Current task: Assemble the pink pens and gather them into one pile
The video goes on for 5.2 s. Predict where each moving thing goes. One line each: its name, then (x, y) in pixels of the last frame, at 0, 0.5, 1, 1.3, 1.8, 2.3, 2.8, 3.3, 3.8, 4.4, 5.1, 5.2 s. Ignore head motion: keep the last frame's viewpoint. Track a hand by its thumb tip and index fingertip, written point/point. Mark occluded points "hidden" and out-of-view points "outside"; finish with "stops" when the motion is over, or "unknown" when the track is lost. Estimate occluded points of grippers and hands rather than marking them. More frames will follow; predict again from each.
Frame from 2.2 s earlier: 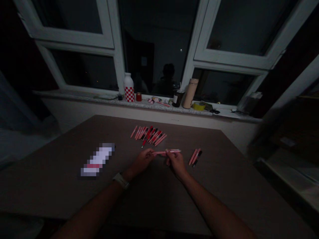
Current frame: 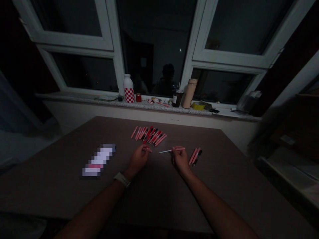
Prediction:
pink pen front barrel: (148, 149) (150, 150) (151, 153) (153, 154) (153, 154) (151, 152) (152, 152) stops
white pen refill: (165, 151) (164, 151) (164, 155) (164, 157) (163, 161) (164, 162) (164, 162) (164, 162) (160, 161) stops
left hand: (149, 148)/(150, 149) (148, 149)/(147, 149) (149, 152)/(149, 151) (152, 155)/(151, 154) (151, 154)/(150, 154) (148, 153)/(148, 152) (152, 155)/(153, 154) (152, 155)/(153, 156) stops
right hand: (173, 147)/(175, 149) (174, 147)/(175, 149) (173, 147)/(175, 149) (172, 148)/(174, 150) (172, 149)/(173, 150) (173, 153)/(173, 150) (171, 152)/(173, 150) (172, 149)/(176, 142) (163, 162)/(161, 158) stops

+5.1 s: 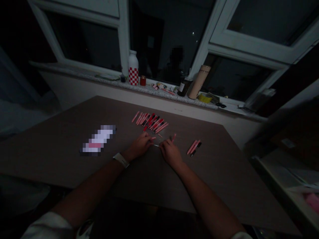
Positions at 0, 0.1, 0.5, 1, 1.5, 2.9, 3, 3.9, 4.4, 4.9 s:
pink pen front barrel: (153, 139) (153, 139) (153, 139) (151, 140) (154, 134) (159, 141) (159, 142) (158, 146) stops
white pen refill: (158, 146) (157, 146) (159, 145) (165, 138) (165, 137) (169, 143) (169, 145) (164, 147) (165, 148) (165, 149)
left hand: (153, 144)/(154, 143) (153, 143)/(154, 142) (155, 141)/(155, 140) (150, 141)/(148, 139) (153, 134)/(153, 133) (158, 142)/(159, 141) (159, 144)/(160, 142) (157, 147)/(157, 146) (156, 147)/(156, 146) (153, 139)/(153, 140)
right hand: (160, 147)/(161, 147) (160, 147)/(161, 147) (161, 146)/(161, 145) (168, 140)/(166, 140) (168, 141)/(167, 140) (164, 143)/(165, 141) (164, 143)/(165, 142) (160, 147)/(161, 147) (159, 149)/(160, 150) (171, 138)/(177, 135)

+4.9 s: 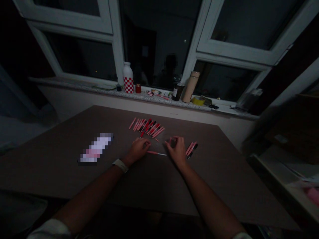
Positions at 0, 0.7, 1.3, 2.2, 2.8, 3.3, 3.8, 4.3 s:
pink pen rear barrel: (175, 140) (170, 140) (170, 142) (166, 145) (163, 147) (161, 146) (162, 143) (165, 142)
left hand: (150, 144)/(150, 145) (158, 144)/(158, 143) (155, 145)/(156, 143) (156, 145)/(156, 146) (155, 145)/(154, 145) (155, 144)/(154, 145) (156, 144)/(158, 143) (154, 138)/(155, 138)
right hand: (167, 142)/(173, 138) (168, 143)/(168, 142) (166, 141)/(169, 142) (161, 145)/(164, 145) (158, 148)/(159, 147) (158, 148)/(157, 142) (161, 145)/(157, 142) (165, 142)/(161, 139)

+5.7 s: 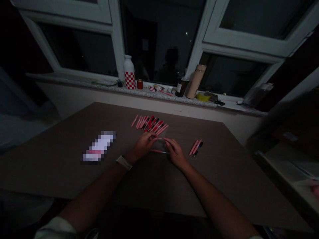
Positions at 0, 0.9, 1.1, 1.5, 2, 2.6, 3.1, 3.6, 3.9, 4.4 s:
pink pen front barrel: (156, 150) (156, 150) (156, 150) (156, 150) (156, 150) (156, 150) (157, 151) (156, 141) (156, 140) (158, 144)
pink pen rear barrel: (166, 141) (165, 141) (164, 142) (163, 142) (164, 143) (169, 141) (177, 139) (177, 139) (174, 140) (167, 146)
white pen refill: (164, 152) (164, 152) (164, 152) (164, 152) (164, 152) (164, 152) (166, 153) (165, 140) (165, 139) hidden
left hand: (157, 139)/(158, 138) (158, 140)/(160, 139) (159, 142)/(160, 141) (161, 141)/(160, 141) (162, 143)/(162, 142) (161, 146)/(162, 140) (160, 153)/(159, 150) (158, 142)/(157, 141) (159, 141)/(158, 140) (161, 146)/(160, 144)
right hand: (167, 143)/(162, 139) (167, 144)/(162, 139) (166, 146)/(160, 140) (166, 146)/(159, 141) (165, 146)/(160, 141) (170, 142)/(168, 138) (175, 139)/(178, 137) (174, 139)/(174, 136) (172, 141)/(170, 139) (165, 146)/(163, 145)

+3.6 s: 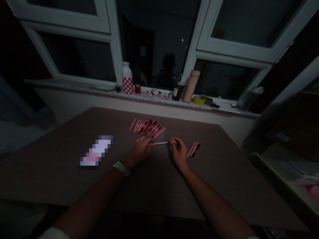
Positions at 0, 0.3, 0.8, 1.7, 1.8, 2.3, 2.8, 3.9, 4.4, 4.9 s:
pink pen front barrel: (154, 144) (154, 143) (155, 147) (156, 149) stops
pink pen rear barrel: (174, 141) (171, 143) (165, 149) (162, 152) stops
left hand: (156, 145)/(155, 144) (156, 145)/(155, 143) (159, 149)/(157, 147) (158, 151)/(158, 150) (158, 151)/(158, 150) (156, 146)/(156, 143) (155, 145)/(156, 141) (155, 145)/(156, 143) stops
right hand: (172, 142)/(172, 139) (169, 144)/(168, 142) (163, 149)/(161, 148) (160, 154)/(157, 151) (160, 153)/(156, 151) (159, 153)/(156, 151) (159, 152)/(157, 150) (159, 154)/(159, 152) stops

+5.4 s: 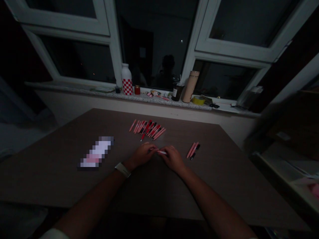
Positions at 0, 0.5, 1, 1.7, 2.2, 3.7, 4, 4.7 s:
pink pen front barrel: (156, 151) (155, 149) (155, 149) (157, 147) (150, 129) (159, 136) stops
pink pen rear barrel: (163, 153) (163, 152) (162, 152) (167, 150) (157, 126) (163, 131) stops
pink pen: (190, 149) (190, 149) (190, 149) (190, 149) (190, 149) hidden (173, 145) (166, 146)
left hand: (157, 150)/(158, 151) (158, 150)/(158, 150) (157, 149)/(158, 151) (155, 147)/(158, 146) (149, 130)/(150, 125) unknown
right hand: (159, 154)/(159, 153) (159, 152)/(158, 153) (160, 153)/(158, 153) (163, 149)/(163, 147) (169, 145)/(170, 140) (173, 149)/(172, 147) (174, 143)/(174, 144) (165, 144)/(166, 150)

